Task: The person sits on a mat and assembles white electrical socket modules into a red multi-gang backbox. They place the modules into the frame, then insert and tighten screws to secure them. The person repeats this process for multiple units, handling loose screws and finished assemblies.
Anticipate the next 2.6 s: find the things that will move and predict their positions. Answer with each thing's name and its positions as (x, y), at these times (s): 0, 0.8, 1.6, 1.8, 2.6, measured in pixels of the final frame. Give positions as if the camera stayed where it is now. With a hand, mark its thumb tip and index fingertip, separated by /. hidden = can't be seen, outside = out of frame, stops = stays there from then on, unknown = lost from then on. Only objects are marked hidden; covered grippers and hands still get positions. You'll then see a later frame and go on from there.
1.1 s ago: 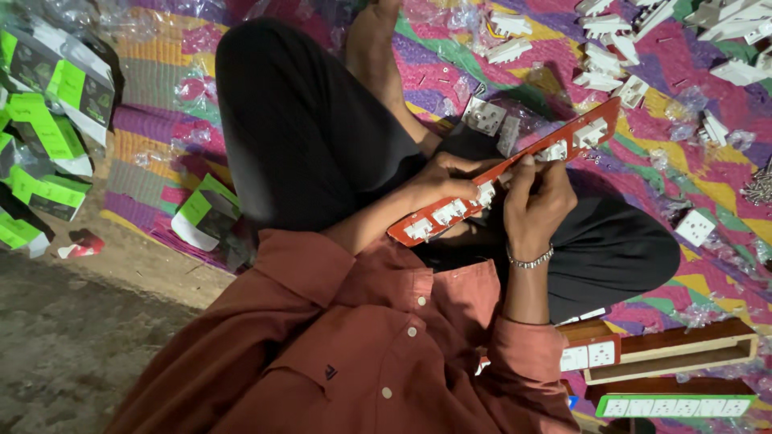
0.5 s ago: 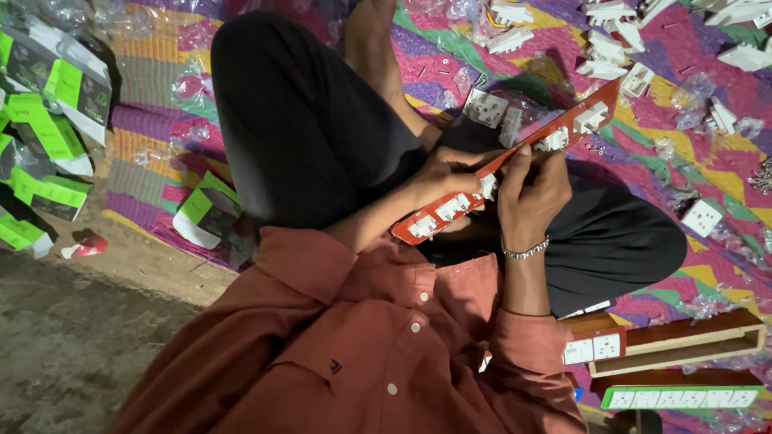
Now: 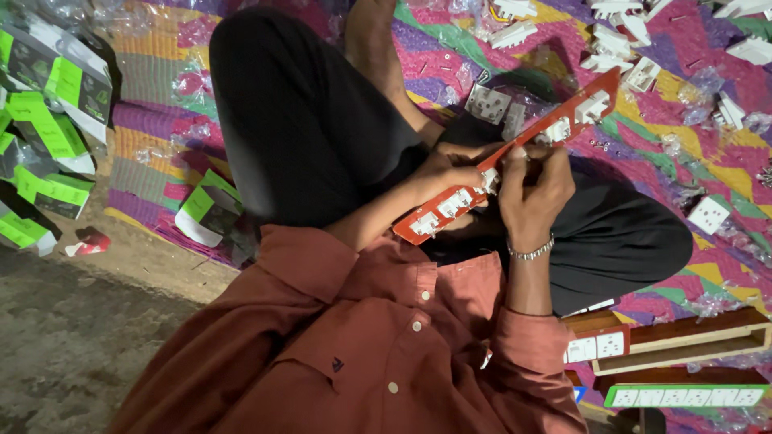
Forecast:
red multi-gang panel with white socket modules: (510, 151) (523, 85) (555, 63) (541, 59) (527, 56)
left hand: (481, 179)/(505, 150) (473, 120)/(493, 95) (467, 147)/(472, 149) (457, 137)/(462, 133) (458, 150)/(459, 138)
right hand: (521, 146)/(532, 150) (524, 170)/(508, 164) (515, 156)/(502, 148) (509, 152)/(508, 145) (471, 158)/(471, 142)

